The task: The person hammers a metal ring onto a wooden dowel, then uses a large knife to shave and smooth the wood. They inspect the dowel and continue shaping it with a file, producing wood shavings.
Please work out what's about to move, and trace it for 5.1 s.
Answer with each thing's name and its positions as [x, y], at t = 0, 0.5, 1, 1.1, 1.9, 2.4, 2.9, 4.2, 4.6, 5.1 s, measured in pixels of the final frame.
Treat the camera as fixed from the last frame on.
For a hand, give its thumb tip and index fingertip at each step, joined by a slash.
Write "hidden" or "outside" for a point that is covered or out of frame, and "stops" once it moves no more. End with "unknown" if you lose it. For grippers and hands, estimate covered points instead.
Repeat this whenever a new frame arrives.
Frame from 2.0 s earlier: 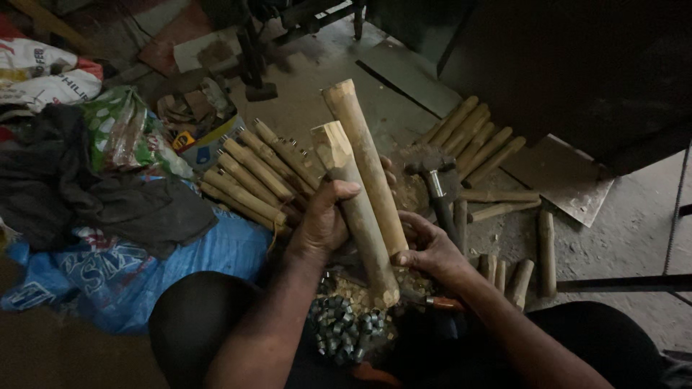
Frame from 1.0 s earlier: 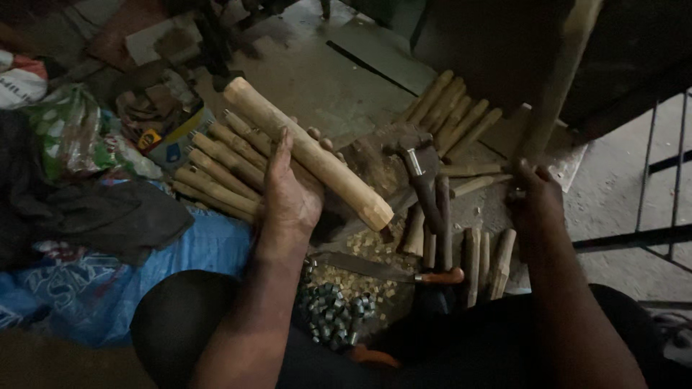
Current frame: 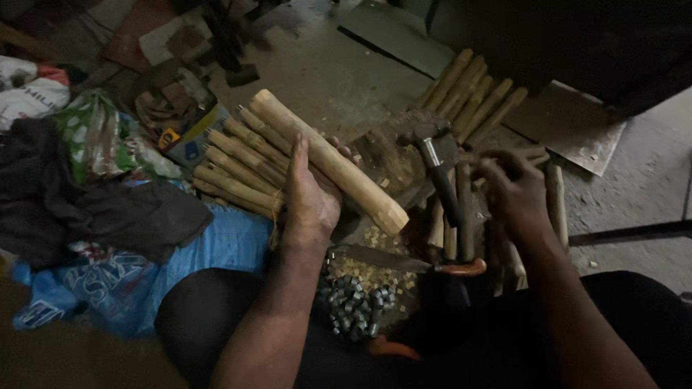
pale thick wooden dowel: [330, 162] [317, 172] [351, 177] [365, 173] [353, 165] [334, 169] [336, 168] [360, 160] [366, 164] [396, 143]
hammer with a steel neck and black grip: [437, 170] [437, 170] [437, 170] [437, 170] [437, 170] [437, 170] [437, 170] [486, 202] [486, 217] [486, 217]
large knife with an orange-brown handle: [395, 260] [395, 260] [395, 260] [395, 260] [395, 260] [395, 260] [395, 260] [395, 260] [395, 260] [411, 220]
left hand: [296, 137]/[320, 135] [282, 150]/[300, 143] [310, 163]/[329, 182] [328, 171]/[332, 193] [344, 153]/[345, 144] [305, 140]/[319, 134] [342, 145]/[333, 123] [363, 135]/[351, 123] [362, 136]/[361, 118] [402, 160]/[386, 121]
right hand: [486, 170]/[485, 163] [382, 246]/[379, 196] [400, 204]/[404, 167] [419, 184]/[422, 155] [406, 210]/[396, 192] [399, 249]/[394, 234] [404, 250]/[403, 246] [487, 220]/[508, 194] [436, 272]/[436, 262] [456, 250]/[453, 244]

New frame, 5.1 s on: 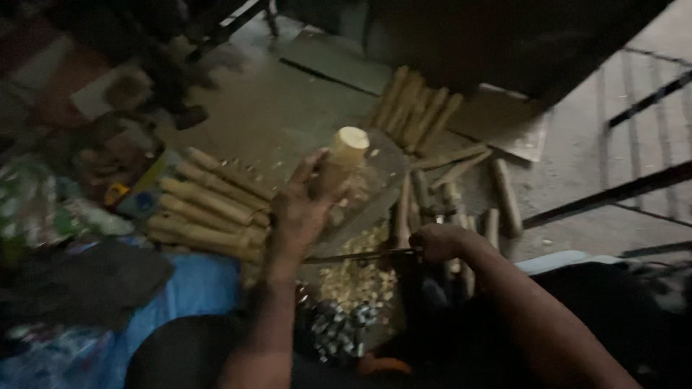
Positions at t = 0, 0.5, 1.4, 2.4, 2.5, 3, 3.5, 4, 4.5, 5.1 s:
pale thick wooden dowel: [337, 173] [327, 185] [308, 190] [293, 196] [298, 198] [304, 210] [296, 215] [294, 214] [292, 223] [289, 214]
large knife with an orange-brown handle: [362, 255] [435, 145] [407, 125] [401, 134] [397, 137] [384, 130] [368, 139] [370, 124] [366, 145] [361, 136]
left hand: [346, 189]/[323, 152] [333, 198]/[335, 162] [344, 191]/[344, 161] [323, 197]/[333, 166] [333, 197]/[336, 167] [324, 212]/[323, 179] [322, 200]/[329, 183] [328, 208]/[325, 192] [320, 225]/[322, 187] [313, 213]/[322, 189]
right hand: [417, 258]/[414, 251] [416, 208]/[423, 195] [382, 211]/[382, 198] [378, 231]/[383, 197] [374, 234]/[379, 198] [378, 216]/[375, 212] [368, 222]/[368, 213] [373, 220]/[372, 207] [376, 224]/[371, 226] [368, 230]/[367, 212]

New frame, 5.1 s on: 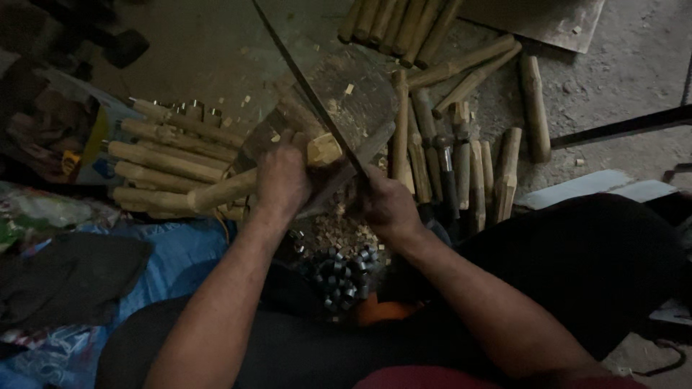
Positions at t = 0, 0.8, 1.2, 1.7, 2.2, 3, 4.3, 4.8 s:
large knife with an orange-brown handle: [314, 99] [317, 110] [324, 117] [329, 106] [331, 89] [325, 103] [374, 66] [341, 91]
left hand: [292, 174]/[303, 141] [296, 170]/[300, 162] [301, 164]/[305, 150] [297, 170]/[303, 168] [298, 158]/[306, 144] [299, 146]/[307, 124] [300, 150]/[304, 143] [300, 154]/[313, 116]
right hand: [358, 195]/[357, 173] [381, 174]/[369, 181] [381, 176]/[371, 181] [376, 188]/[368, 184] [381, 183]/[380, 170] [379, 188]/[371, 169] [389, 171]/[385, 171] [381, 177]/[380, 169]

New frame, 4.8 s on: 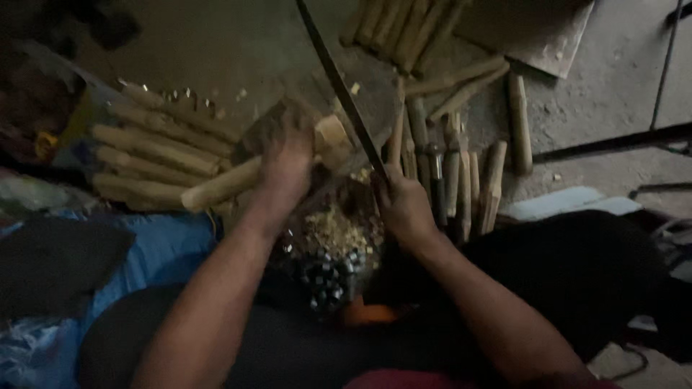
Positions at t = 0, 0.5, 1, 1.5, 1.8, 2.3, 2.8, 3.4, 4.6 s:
pale thick wooden dowel: [262, 168] [259, 166] [259, 164] [260, 162] [260, 165] [254, 162] [253, 162] [254, 152] [251, 167]
large knife with an orange-brown handle: [342, 89] [327, 88] [372, 73] [369, 74] [366, 75] [319, 92] [316, 88] [330, 86] [329, 102]
left hand: [293, 149]/[310, 112] [300, 159]/[307, 130] [294, 150]/[307, 118] [294, 151]/[304, 130] [299, 156]/[306, 126] [296, 150]/[299, 141] [297, 140]/[304, 135] [290, 144]/[299, 131] [295, 137]/[300, 112]
right hand: [377, 176]/[376, 168] [374, 175]/[374, 182] [390, 172]/[388, 175] [371, 187]/[372, 167] [378, 179]/[375, 172] [369, 180]/[362, 170] [373, 166]/[365, 165] [368, 174]/[366, 172] [371, 178]/[366, 161]

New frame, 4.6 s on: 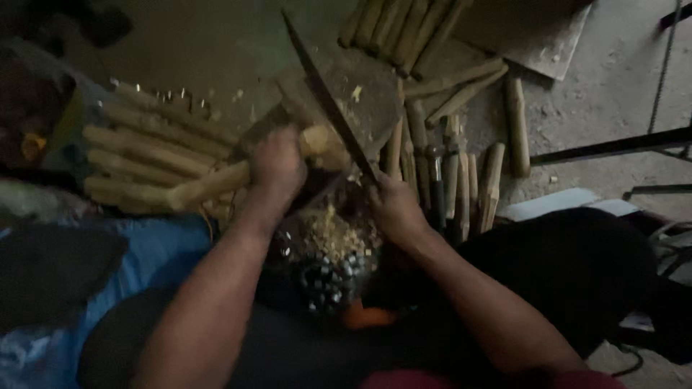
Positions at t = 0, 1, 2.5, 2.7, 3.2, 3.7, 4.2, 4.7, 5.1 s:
pale thick wooden dowel: [248, 171] [254, 161] [257, 172] [255, 171] [259, 176] [312, 199] [297, 208] [258, 185] [260, 178]
large knife with an orange-brown handle: [329, 106] [339, 79] [361, 98] [339, 89] [359, 107] [354, 105] [357, 111] [351, 93] [366, 73]
left hand: [292, 141]/[298, 114] [301, 157]/[300, 123] [299, 148]/[307, 126] [294, 152]/[302, 147] [305, 171]/[299, 129] [368, 198]/[358, 176] [374, 210]/[355, 187] [300, 162]/[310, 134] [303, 154]/[303, 137]
right hand: [370, 184]/[366, 166] [379, 175]/[376, 163] [376, 190]/[368, 188] [384, 184]/[374, 197] [380, 186]/[381, 185] [376, 188]/[380, 185] [379, 189]/[382, 182] [382, 195]/[382, 181] [377, 197]/[370, 187]

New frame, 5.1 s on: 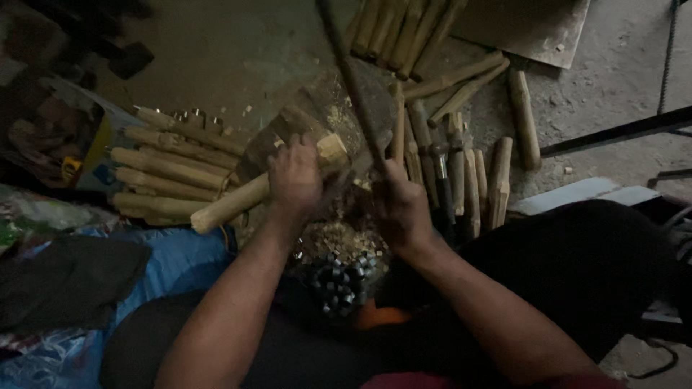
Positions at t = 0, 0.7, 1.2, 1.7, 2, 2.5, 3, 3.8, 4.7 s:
large knife with an orange-brown handle: [350, 81] [314, 99] [335, 90] [368, 86] [342, 94] [328, 107] [317, 110] [308, 110] [304, 127]
left hand: [305, 161]/[304, 146] [309, 168]/[307, 148] [310, 180]/[306, 160] [309, 165]/[308, 154] [308, 170]/[308, 155] [306, 166]/[302, 151] [313, 174]/[299, 147] [314, 176]/[308, 148] [311, 173]/[306, 142]
right hand: [373, 192]/[366, 183] [369, 181]/[368, 180] [382, 177]/[378, 186] [391, 172]/[383, 183] [384, 174]/[379, 177] [376, 182]/[366, 182] [366, 187]/[368, 176] [367, 181]/[362, 181] [362, 195]/[358, 175]

